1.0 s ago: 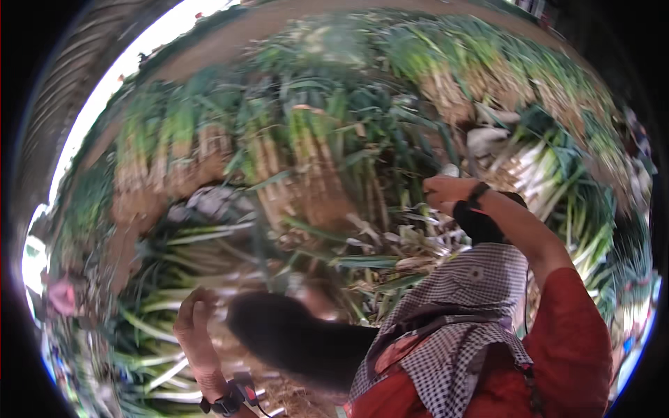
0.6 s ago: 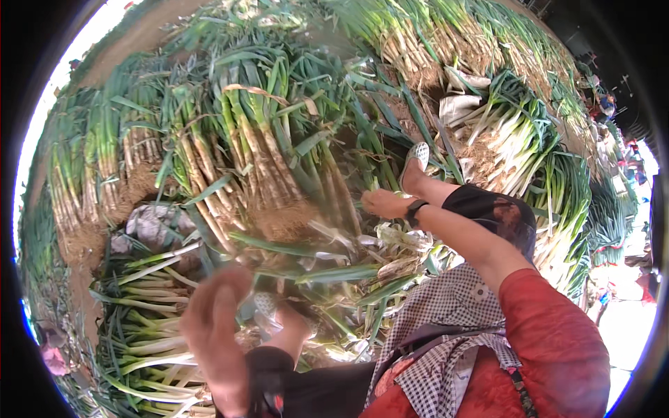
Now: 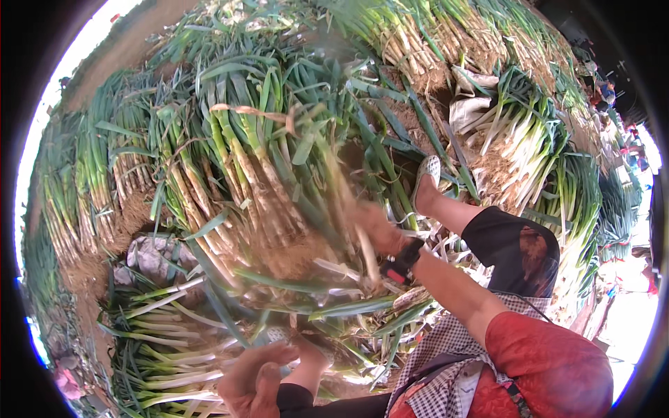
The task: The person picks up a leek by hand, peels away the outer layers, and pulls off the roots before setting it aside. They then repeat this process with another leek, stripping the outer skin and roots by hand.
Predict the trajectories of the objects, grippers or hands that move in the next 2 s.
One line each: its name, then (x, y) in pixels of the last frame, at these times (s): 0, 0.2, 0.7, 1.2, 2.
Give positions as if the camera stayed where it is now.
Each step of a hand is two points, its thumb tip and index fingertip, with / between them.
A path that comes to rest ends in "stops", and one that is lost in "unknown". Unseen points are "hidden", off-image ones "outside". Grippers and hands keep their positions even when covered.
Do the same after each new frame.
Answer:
long leek with green leaves: (337, 183) (341, 203) (434, 338) (216, 213) (238, 248)
left hand: (277, 358)/(285, 341) (297, 332)/(299, 320) (312, 299)/(298, 257) (238, 300)/(226, 242) (288, 283)/(287, 273)
right hand: (349, 217)/(349, 225) (356, 252)/(357, 261) outside (374, 326)/(379, 315) (330, 313)/(332, 299)

